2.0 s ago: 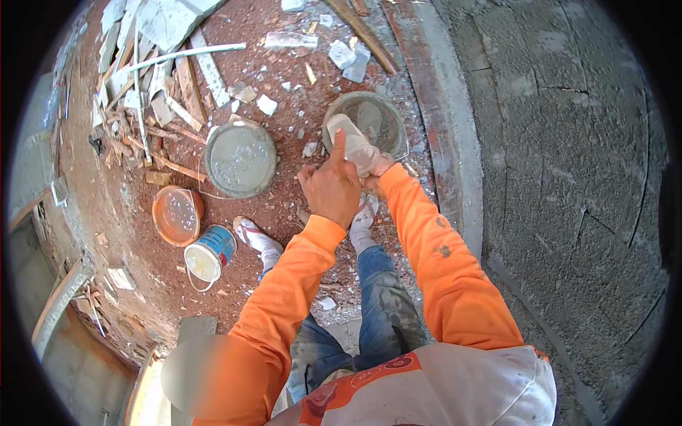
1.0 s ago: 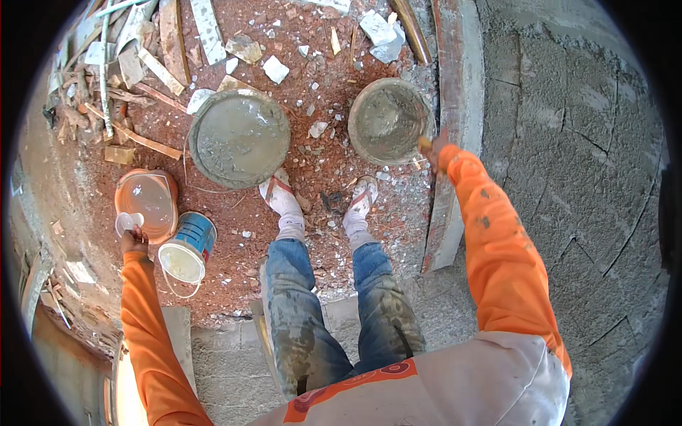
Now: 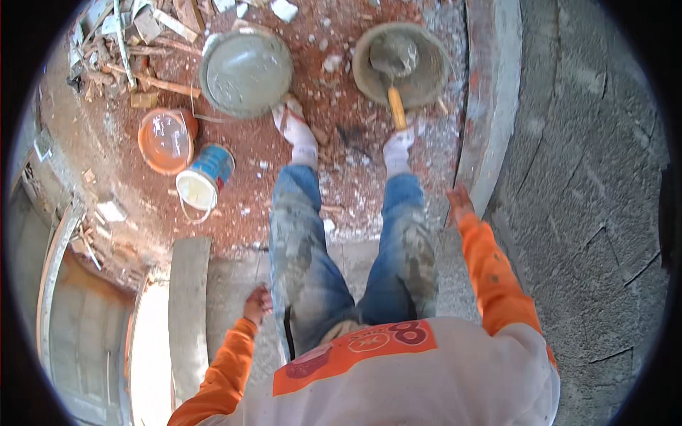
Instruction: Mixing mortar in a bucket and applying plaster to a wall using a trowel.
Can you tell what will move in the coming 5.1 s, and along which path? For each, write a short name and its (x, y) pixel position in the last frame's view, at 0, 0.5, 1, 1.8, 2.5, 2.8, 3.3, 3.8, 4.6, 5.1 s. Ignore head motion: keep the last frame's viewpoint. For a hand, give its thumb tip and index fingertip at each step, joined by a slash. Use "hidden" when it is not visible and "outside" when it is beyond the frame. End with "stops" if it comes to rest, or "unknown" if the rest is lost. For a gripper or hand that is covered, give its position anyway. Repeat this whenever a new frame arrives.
left hand: (261, 291)/(268, 287) (230, 304)/(225, 282) outside outside outside outside outside outside outside outside
right hand: (447, 191)/(456, 183) (535, 267)/(548, 251) outside outside outside (527, 413)/(518, 394) outside (516, 405)/(514, 403) outside outside

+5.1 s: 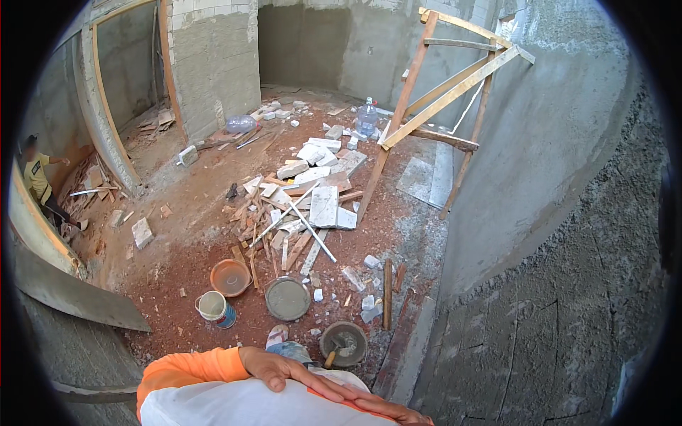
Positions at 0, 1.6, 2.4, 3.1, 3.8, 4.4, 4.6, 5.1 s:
wooden-handled trowel: (338, 349) (338, 349) (352, 323) (357, 315) (364, 321) (357, 345) (359, 343) (363, 337)
mortar-coated mixing bucket: (343, 344) (343, 344) (343, 344) (343, 344) (361, 325) (367, 334) stops
left hand: (275, 388)/(342, 402) (217, 311)/(216, 296) (322, 325)/(321, 333) (326, 324)/(330, 332) (334, 321)/(342, 330) (342, 325)/(339, 335) (343, 323)/(341, 333) (348, 319)/(348, 331)
right hand: (366, 406)/(343, 376) (375, 386)/(384, 377) (348, 359)/(354, 361) (361, 352)/(362, 352) (365, 351)/(368, 350) (352, 353)/(346, 361) (360, 350)/(348, 352) (354, 356)/(356, 358)

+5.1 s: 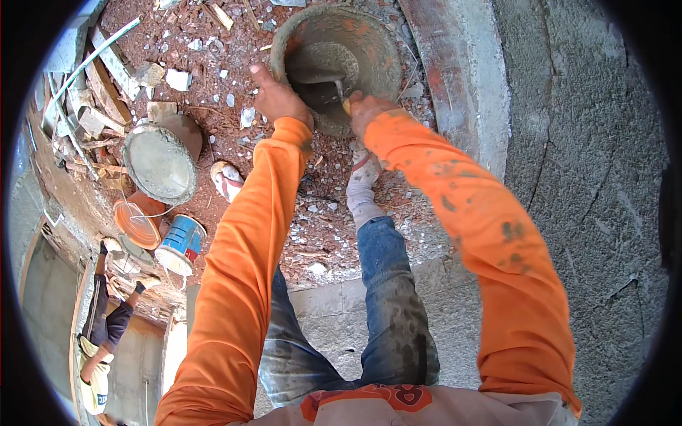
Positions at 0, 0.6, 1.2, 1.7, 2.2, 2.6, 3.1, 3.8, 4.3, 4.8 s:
wooden-handled trowel: (330, 83) (352, 95) (377, 155) outside hidden hidden hidden outside (280, 297) hidden
mortar-coated mixing bucket: (336, 69) (340, 81) (337, 354) hidden hidden hidden (160, 293) hidden hidden hidden
left hand: (249, 68)/(286, 78) (267, 76)/(289, 106) (249, 129)/(249, 173) (98, 387)/(87, 372) unknown
right hand: (357, 118)/(365, 109) (377, 125)/(380, 110) (364, 167)/(374, 144) (228, 382)/(245, 357) outside outside (610, 120)/(607, 124) (356, 251)/(368, 191) (371, 193)/(371, 161) (396, 127)/(420, 104)

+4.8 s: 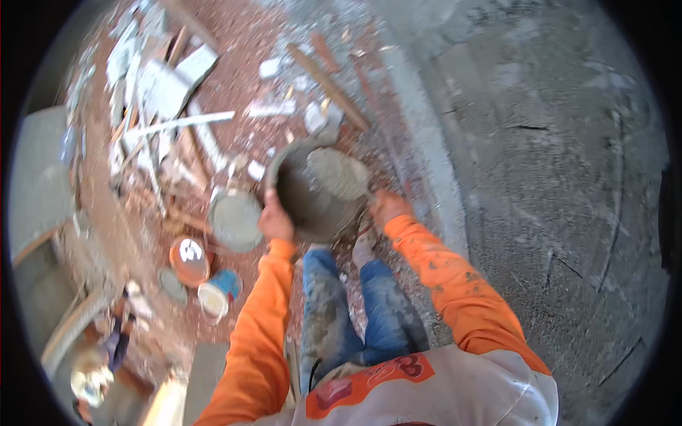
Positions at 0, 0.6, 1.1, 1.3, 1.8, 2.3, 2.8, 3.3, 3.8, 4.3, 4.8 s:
wooden-handled trowel: (350, 181) (548, 104) (380, 200) (352, 216) (380, 264) (598, 258) (413, 295) (346, 331) (379, 407) (476, 355) (469, 350)
mortar-coated mixing bucket: (315, 191) (237, 206) (275, 214) (302, 248) (319, 238) (274, 302) (336, 329) (329, 384) (288, 304) (408, 348) (443, 394)
left hand: (273, 199)/(270, 190) (191, 203)/(205, 224) (219, 181)/(233, 179) (284, 216)/(278, 183) (228, 203)/(241, 223) (199, 307)/(207, 286) (274, 317)/(277, 293) (278, 366)/(263, 369) (227, 298)/(229, 285) (349, 360)/(343, 349) (437, 403)/(404, 405)
right hand: (372, 206)/(380, 198) (545, 140)/(543, 142) (387, 252)/(387, 231) (372, 254)/(377, 232) (402, 315)/(421, 297) (590, 285)/(581, 286) (412, 332)/(412, 313) (358, 361)/(371, 344) (407, 413)/(401, 405) (486, 374)/(488, 361) (464, 364)/(475, 347)

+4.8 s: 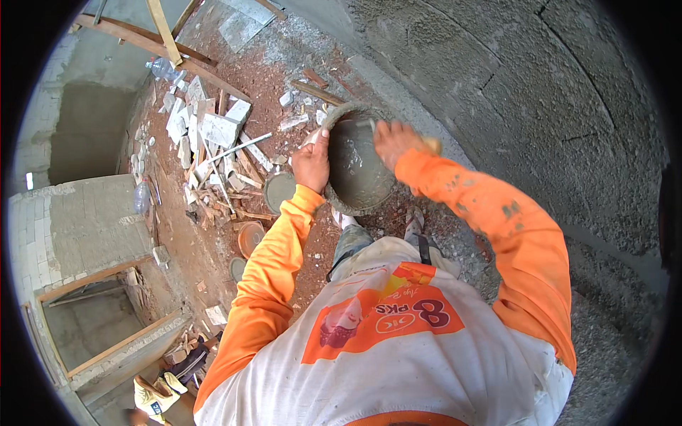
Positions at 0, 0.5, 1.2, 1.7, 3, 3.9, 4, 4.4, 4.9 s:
wooden-handled trowel: (369, 128) (391, 168) (356, 178) (473, 137) (339, 186) (418, 173) (375, 196) (348, 143) (355, 165)
mortar-coated mixing bucket: (358, 159) (377, 161) (339, 178) (335, 177) (311, 194) (313, 196) (331, 185) (319, 190) (325, 196)
left hand: (321, 132)/(320, 161) (362, 126)/(350, 154) (296, 174)/(308, 185) (296, 174)/(295, 175) (271, 190)/(274, 187) (273, 196)/(276, 191) (281, 178)/(289, 188) (286, 177)/(288, 207) (319, 176)/(312, 190)
right hand: (386, 150)/(385, 133) (411, 177)/(410, 168) (393, 193)/(401, 176) (481, 171)/(486, 162) (364, 205)/(373, 193) (436, 210)/(435, 194) (414, 217)/(404, 199) (374, 171)/(370, 159) (382, 163)/(381, 155)

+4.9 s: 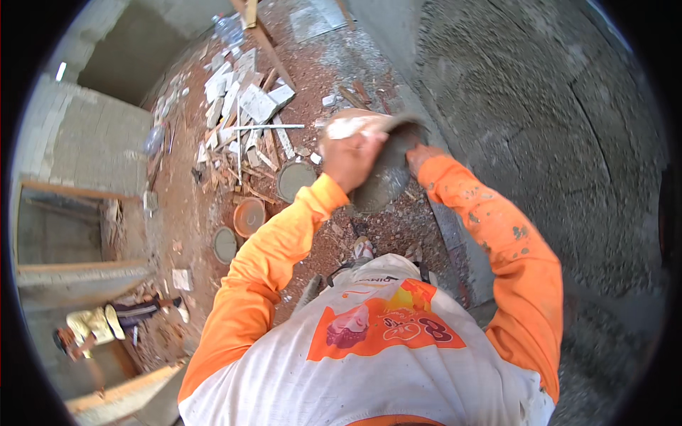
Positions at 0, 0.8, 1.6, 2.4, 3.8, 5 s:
wooden-handled trowel: (396, 158) (398, 179) hidden (358, 171) (412, 263) (393, 269)
mortar-coated mixing bucket: (377, 160) (310, 225) (268, 292) (183, 310) hidden hidden
left hand: (383, 139)/(367, 153) (277, 225)/(288, 235) (245, 319)/(261, 318) (174, 325)/(188, 328) (275, 230)/(269, 235) (285, 180)/(289, 185)
right hand: (420, 163)/(420, 158) (441, 196)/(440, 186) (467, 238)/(474, 234) (363, 184)/(372, 187) (397, 273)/(404, 274) (382, 278)/(387, 287)

